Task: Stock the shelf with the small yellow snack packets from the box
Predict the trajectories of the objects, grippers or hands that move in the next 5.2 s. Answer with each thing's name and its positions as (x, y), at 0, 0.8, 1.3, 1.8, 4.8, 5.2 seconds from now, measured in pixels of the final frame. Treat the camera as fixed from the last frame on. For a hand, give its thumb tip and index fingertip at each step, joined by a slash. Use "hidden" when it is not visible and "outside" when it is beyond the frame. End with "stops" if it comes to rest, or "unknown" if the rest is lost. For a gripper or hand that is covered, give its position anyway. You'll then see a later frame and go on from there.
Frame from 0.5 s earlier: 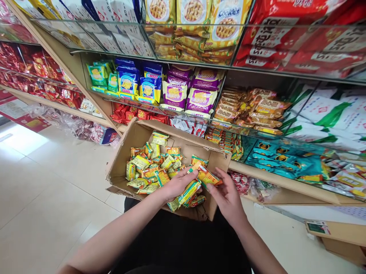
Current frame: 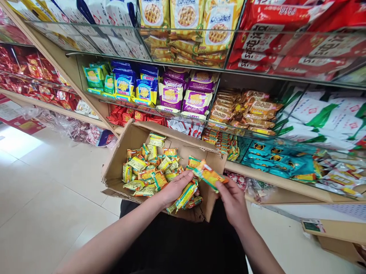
yellow snack packet with green edge: (186, 195) (158, 180) (153, 178) (166, 173) (159, 176) (159, 176)
left hand: (195, 173)/(200, 176) (166, 159)/(169, 161) (162, 156)/(165, 160) (170, 157)/(169, 154) (168, 136)/(170, 132) (171, 136)/(170, 133)

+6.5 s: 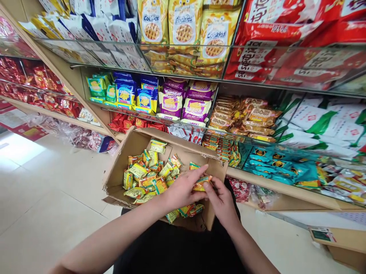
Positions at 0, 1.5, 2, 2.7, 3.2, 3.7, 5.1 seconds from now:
yellow snack packet: hidden hidden hidden hidden (187, 174) (197, 176) (227, 150)
left hand: (206, 195)/(206, 167) (182, 185)/(186, 182) (183, 183)/(186, 182) (176, 188)/(184, 182) (183, 171)/(182, 164) (186, 168)/(187, 164) (172, 177)/(175, 174)

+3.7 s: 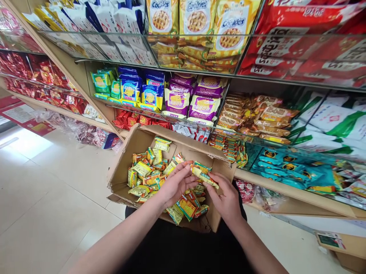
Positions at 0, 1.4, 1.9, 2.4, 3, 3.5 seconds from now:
yellow snack packet: (204, 177) (234, 150) hidden hidden hidden hidden
left hand: (193, 169)/(194, 164) (177, 176)/(180, 173) (176, 176)/(179, 174) (176, 175)/(180, 174) (174, 172)/(177, 162) (173, 170)/(174, 167)
right hand: (208, 186)/(206, 176) (237, 154)/(236, 147) (235, 136)/(233, 134) (233, 134)/(232, 135) (239, 162)/(238, 160) (242, 185)/(241, 180)

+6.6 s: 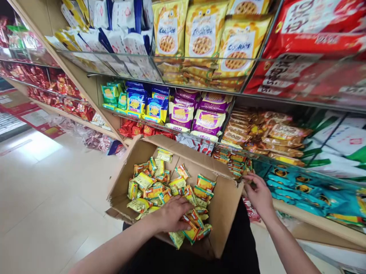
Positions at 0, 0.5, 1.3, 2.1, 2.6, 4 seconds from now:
yellow-orange snack packet: hidden (201, 200) (262, 196) hidden hidden hidden
left hand: (191, 231)/(196, 210) (197, 199)/(194, 200) (187, 197)/(190, 194) (180, 197)/(182, 201) (183, 210)/(185, 204) (197, 192)/(197, 182)
right hand: (244, 180)/(242, 178) (228, 216)/(229, 202) (273, 205)/(268, 197) (244, 158)/(240, 158) unknown

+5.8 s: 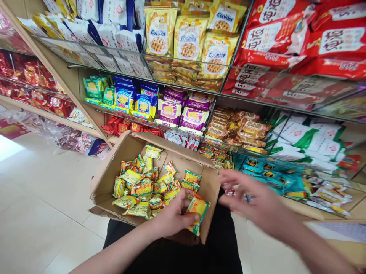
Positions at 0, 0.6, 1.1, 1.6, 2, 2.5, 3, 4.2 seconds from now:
yellow-orange snack packet: (197, 213) (228, 164) hidden hidden hidden hidden hidden hidden
yellow snack packet: (153, 151) (153, 151) (153, 151) (153, 151) (156, 153) (191, 190) (191, 193) hidden
left hand: (200, 215)/(197, 198) (168, 183)/(169, 178) (162, 188)/(164, 184) (159, 165)/(161, 163) (154, 150)/(155, 149) (181, 197)/(190, 189) (183, 181)/(185, 191) (171, 191)/(172, 186)

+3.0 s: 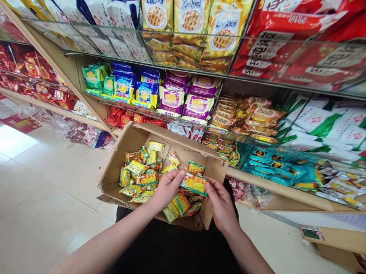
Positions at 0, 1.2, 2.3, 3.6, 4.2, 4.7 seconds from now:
yellow-orange snack packet: hidden hidden hidden (199, 182) (247, 166) hidden
left hand: (186, 172)/(188, 181) (175, 181)/(176, 176) (174, 185)/(175, 183) (196, 185)/(195, 171) (186, 189)/(188, 185) (186, 188)/(188, 186)
right hand: (206, 184)/(203, 179) (232, 149)/(230, 148) (234, 161)/(232, 161) (200, 192)/(203, 179) (245, 172)/(249, 162) (228, 156)/(222, 154)

